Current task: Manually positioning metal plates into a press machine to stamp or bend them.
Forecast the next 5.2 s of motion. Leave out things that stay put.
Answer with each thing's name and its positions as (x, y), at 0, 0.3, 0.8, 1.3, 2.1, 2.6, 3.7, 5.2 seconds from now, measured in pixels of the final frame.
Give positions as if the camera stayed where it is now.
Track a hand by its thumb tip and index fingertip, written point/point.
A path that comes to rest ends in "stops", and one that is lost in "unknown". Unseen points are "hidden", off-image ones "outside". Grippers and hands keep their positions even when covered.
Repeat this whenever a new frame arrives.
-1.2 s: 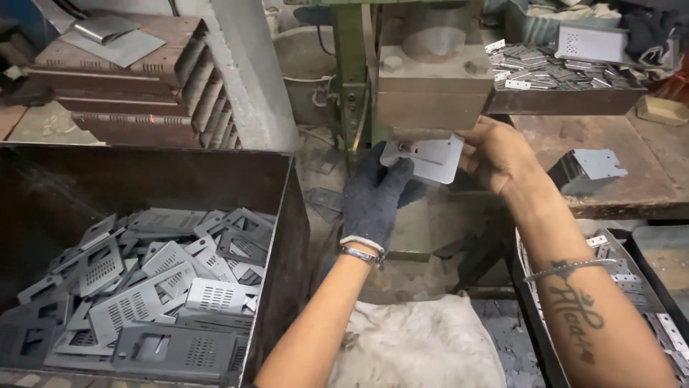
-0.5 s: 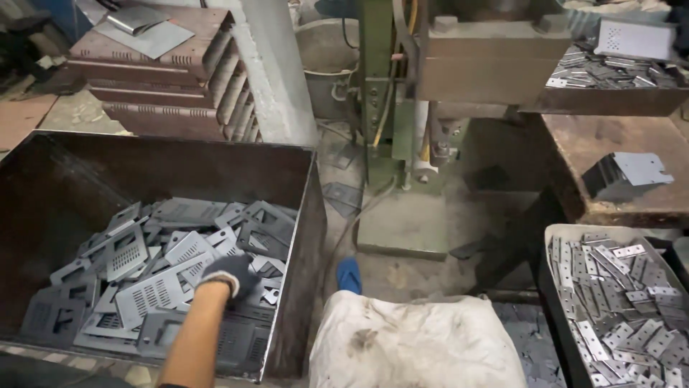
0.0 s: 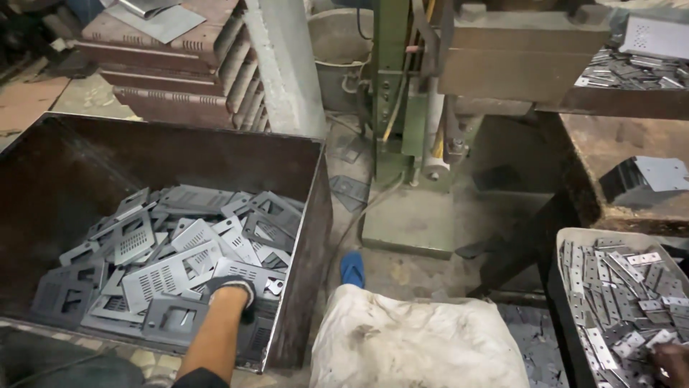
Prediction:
gray vented plate with square window: hidden hidden (238, 280) (217, 187) (368, 201) (370, 199) (397, 220) (416, 181)
small metal hinge strip with holes: hidden hidden hidden hidden hidden hidden (415, 254) (450, 210)
left hand: (245, 296)/(239, 282) (238, 291)/(229, 278) (239, 277)/(225, 266) (196, 219)/(230, 157) (350, 218)/(349, 193) (365, 228)/(370, 207) (390, 252)/(394, 227) (408, 217)/(410, 191)
right hand: (640, 352)/(646, 356) (626, 348)/(635, 354) (626, 353)/(628, 356) (615, 336)/(618, 327) (643, 362)/(657, 348) unknown

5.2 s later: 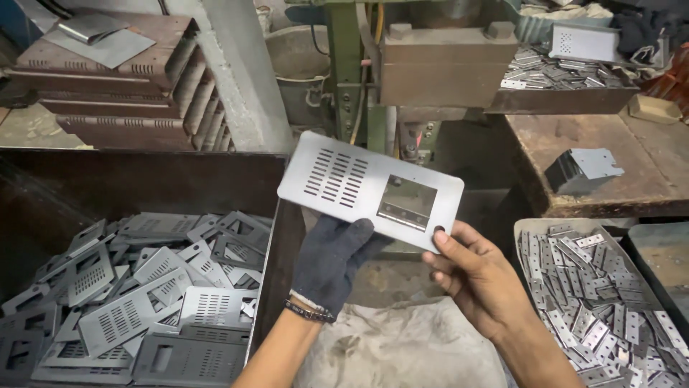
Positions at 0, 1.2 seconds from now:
gray vented plate with square window: (370, 191) (372, 120)
left hand: (364, 226)/(365, 201) (384, 143)/(382, 135)
right hand: (443, 238)/(436, 230) (455, 152)/(458, 157)

